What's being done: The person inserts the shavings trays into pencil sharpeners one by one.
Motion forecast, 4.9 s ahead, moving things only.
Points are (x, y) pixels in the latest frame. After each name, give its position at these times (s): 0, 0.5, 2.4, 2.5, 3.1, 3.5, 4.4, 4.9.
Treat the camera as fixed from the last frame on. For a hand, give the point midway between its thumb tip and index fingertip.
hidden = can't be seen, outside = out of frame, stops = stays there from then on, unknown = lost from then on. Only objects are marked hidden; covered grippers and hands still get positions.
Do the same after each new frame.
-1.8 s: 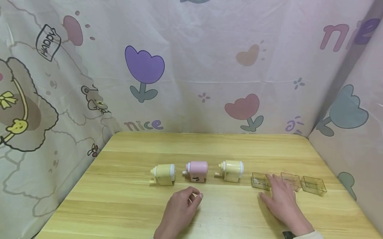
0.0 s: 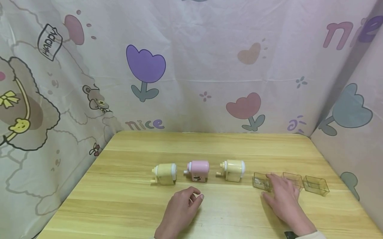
clear yellowish shavings tray: (262, 182) (260, 184) (243, 193) (241, 193) (239, 193) (239, 193) (234, 193) (230, 191)
right hand: (263, 186) (264, 185) (244, 195) (243, 195) (241, 196) (240, 196) (235, 196) (231, 193)

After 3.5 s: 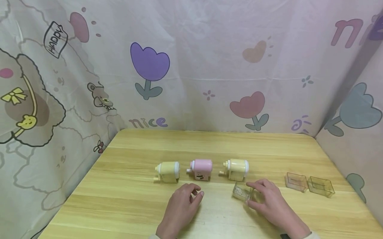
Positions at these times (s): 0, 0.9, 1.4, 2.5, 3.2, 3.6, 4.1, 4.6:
clear yellowish shavings tray: (242, 193) (237, 192) (233, 190) (233, 191) (233, 191) (232, 192) (231, 193) (226, 193)
yellow pencil sharpener: (168, 172) (168, 172) (168, 172) (169, 175) (193, 189) (197, 189) stops
left hand: (198, 194) (191, 188) (177, 177) (166, 176) (190, 188) (194, 188) stops
right hand: (243, 196) (238, 195) (234, 192) (234, 193) (234, 194) (234, 195) (232, 196) (227, 195)

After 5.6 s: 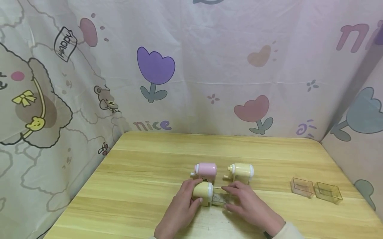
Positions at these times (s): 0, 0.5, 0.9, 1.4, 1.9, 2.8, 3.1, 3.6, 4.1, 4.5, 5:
right hand: (220, 199) (218, 199) (215, 199) (215, 198) (213, 198) (211, 200) stops

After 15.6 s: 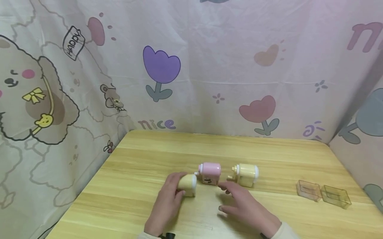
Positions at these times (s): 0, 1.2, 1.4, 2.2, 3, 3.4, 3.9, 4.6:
yellow pencil sharpener: (187, 185) (176, 179) stops
clear pink shavings tray: (309, 191) (309, 191) (308, 190) (302, 191) (285, 193) (279, 201) (266, 210) (253, 214)
left hand: (182, 184) (212, 204) (214, 207) (214, 210) stops
right hand: (216, 197) (306, 186) (308, 191) (305, 192) (285, 195) (280, 205) (267, 213) (253, 217)

